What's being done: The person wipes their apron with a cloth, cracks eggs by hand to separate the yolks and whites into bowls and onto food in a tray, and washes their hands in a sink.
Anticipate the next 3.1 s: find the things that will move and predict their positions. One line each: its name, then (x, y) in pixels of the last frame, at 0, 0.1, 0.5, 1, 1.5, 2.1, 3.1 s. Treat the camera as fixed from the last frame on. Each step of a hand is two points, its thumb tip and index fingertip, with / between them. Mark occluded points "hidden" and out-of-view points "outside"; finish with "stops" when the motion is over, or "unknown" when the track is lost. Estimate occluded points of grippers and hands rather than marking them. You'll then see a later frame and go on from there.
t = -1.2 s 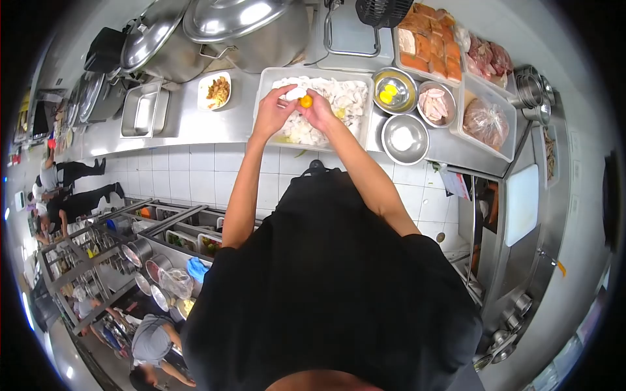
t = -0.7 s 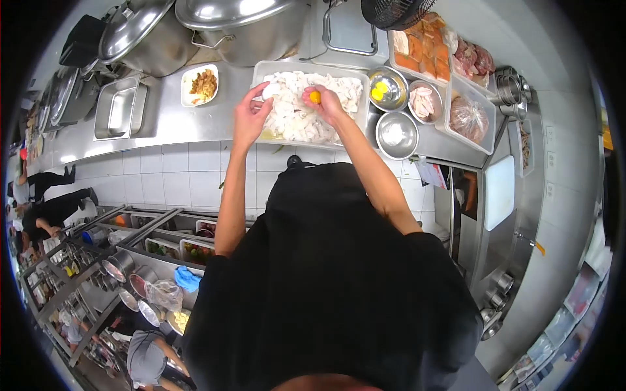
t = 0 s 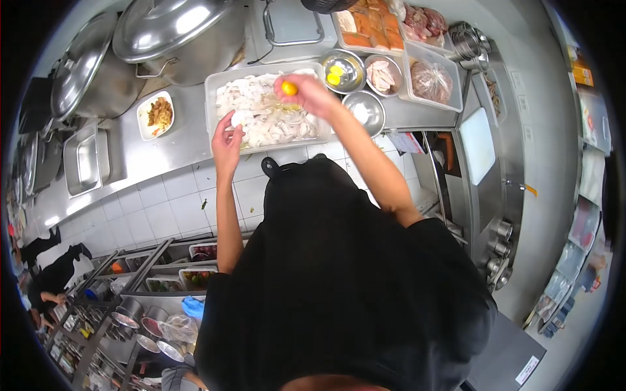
white eggshell: (238, 118) (241, 120) (326, 115) (425, 156) hidden hidden hidden
yellow egg yolk: (290, 88) (318, 64) (351, 79) hidden hidden hidden hidden
left hand: (242, 127)/(234, 113) (246, 128)/(238, 113) (326, 126)/(322, 110) (425, 155)/(421, 153) (400, 119)/(403, 119) (506, 182)/(504, 181) (401, 166)/(400, 170)
right hand: (286, 78)/(279, 87) (316, 55)/(306, 63) (362, 55)/(361, 54) (449, 165)/(445, 162) (510, 191)/(509, 190) (505, 186)/(505, 186) (489, 175)/(487, 173)

